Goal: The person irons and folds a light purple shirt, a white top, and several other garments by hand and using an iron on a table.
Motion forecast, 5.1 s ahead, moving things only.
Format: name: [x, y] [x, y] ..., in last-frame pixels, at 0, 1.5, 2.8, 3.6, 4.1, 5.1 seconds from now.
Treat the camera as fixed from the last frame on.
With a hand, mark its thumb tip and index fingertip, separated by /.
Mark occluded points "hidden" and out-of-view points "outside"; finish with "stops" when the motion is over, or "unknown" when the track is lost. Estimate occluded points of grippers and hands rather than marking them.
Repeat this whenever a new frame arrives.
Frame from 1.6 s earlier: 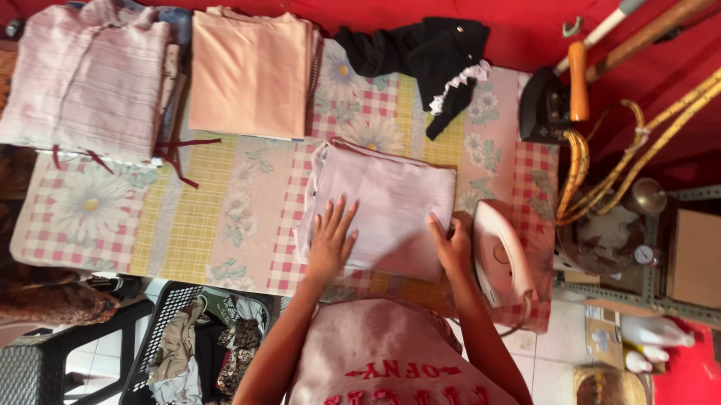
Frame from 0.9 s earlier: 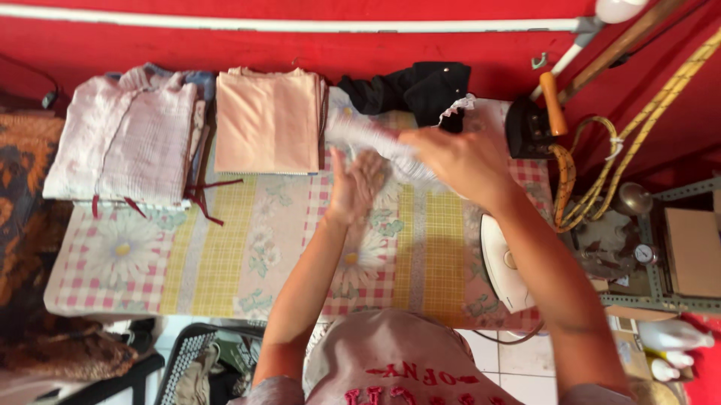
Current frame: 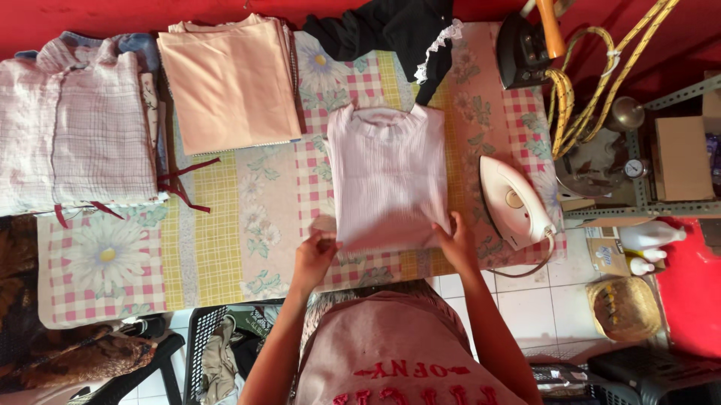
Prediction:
white electric iron: [515, 202] [507, 206] [435, 211] [442, 194] [404, 225] [447, 224]
left hand: [339, 245]/[336, 237] [335, 154]/[317, 127] [384, 193]/[377, 168] [387, 192]/[383, 166] [346, 222]/[333, 199] [369, 211]/[358, 185]
right hand: [432, 222]/[449, 209] [491, 196]/[516, 177] [435, 192]/[445, 177] [439, 173]/[456, 161] [398, 228]/[408, 201] [448, 212]/[466, 197]

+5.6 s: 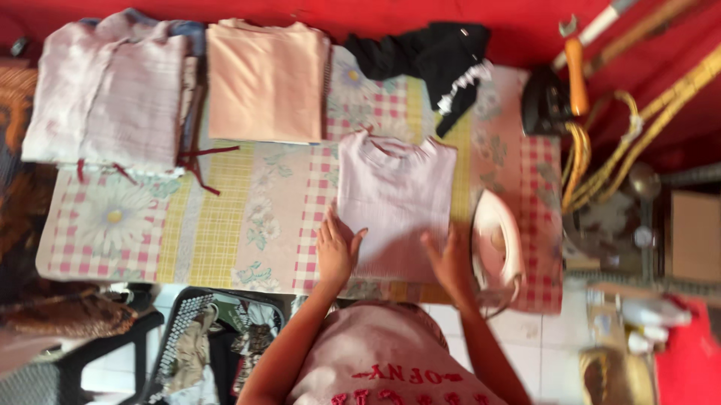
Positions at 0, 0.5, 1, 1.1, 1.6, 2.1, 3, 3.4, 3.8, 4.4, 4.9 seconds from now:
light purple shirt: [395, 206] [374, 229] [196, 177] [139, 108] [134, 65] [136, 84] [136, 84] [136, 84] [136, 84] [136, 84] hidden
folded peach top: [266, 82] [266, 82] [266, 82] [266, 82] [266, 82] [266, 82] [270, 73] [275, 99] [278, 128] [119, 19] [126, 86]
left hand: [363, 232]/[328, 209] [330, 247]/[333, 222] [95, 161]/[103, 121] [11, 93]/[25, 50] [58, 82]/[51, 66] [120, 100]/[101, 72] [227, 121]/[225, 120] [234, 142]/[235, 140] [238, 148]/[233, 131] [9, 54]/outside [68, 116]/[49, 101]
right hand: [423, 238]/[450, 221] [411, 244]/[413, 235] [243, 165]/[259, 141] [179, 103]/[207, 70] [164, 104]/[192, 95] [143, 114]/[147, 88] [323, 122]/[332, 124] [325, 136]/[328, 136] [312, 156]/[327, 154] [237, 117]/[206, 91] [176, 122]/[199, 103]

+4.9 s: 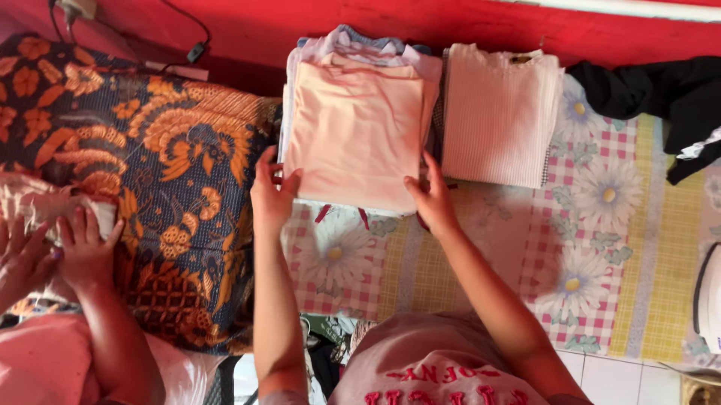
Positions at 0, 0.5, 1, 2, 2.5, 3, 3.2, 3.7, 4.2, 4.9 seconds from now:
white ribbed top: [499, 116] [499, 116] [504, 131] [489, 203] [451, 105] [362, 142] stops
black and white checkered top: hidden hidden hidden [499, 125] [499, 125] [499, 125] [499, 125] [499, 125] [500, 140] [487, 195]
left hand: [298, 171]/[271, 150] [356, 156]/[341, 125] [453, 191]/[444, 163] [459, 226]/[457, 192] [377, 144]/[348, 76] [304, 152]/[273, 117] [355, 139]/[346, 105] [356, 143]/[334, 112] [460, 189]/[443, 161] [448, 231]/[429, 203]
right hand: [403, 180]/[419, 154] [367, 173]/[371, 139] [517, 189]/[549, 172] [524, 246]/[514, 235] [497, 172]/[521, 129] [411, 175]/[451, 140] [359, 148]/[374, 111] [371, 160]/[389, 125] [528, 190]/[557, 182] [528, 238]/[527, 225]

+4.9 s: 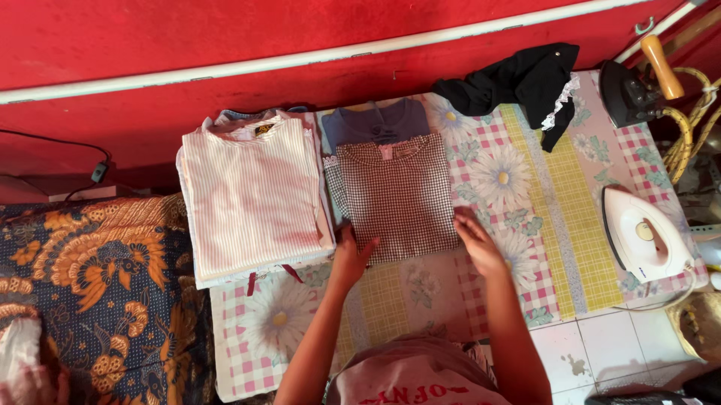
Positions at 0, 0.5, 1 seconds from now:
black and white checkered top: [394, 199] [399, 198] [227, 185]
left hand: [378, 244]/[353, 225] [359, 206]/[349, 165] [179, 225]/[149, 196]
right hand: [450, 224]/[447, 213] [444, 205]/[449, 174] [305, 205]/[311, 180]

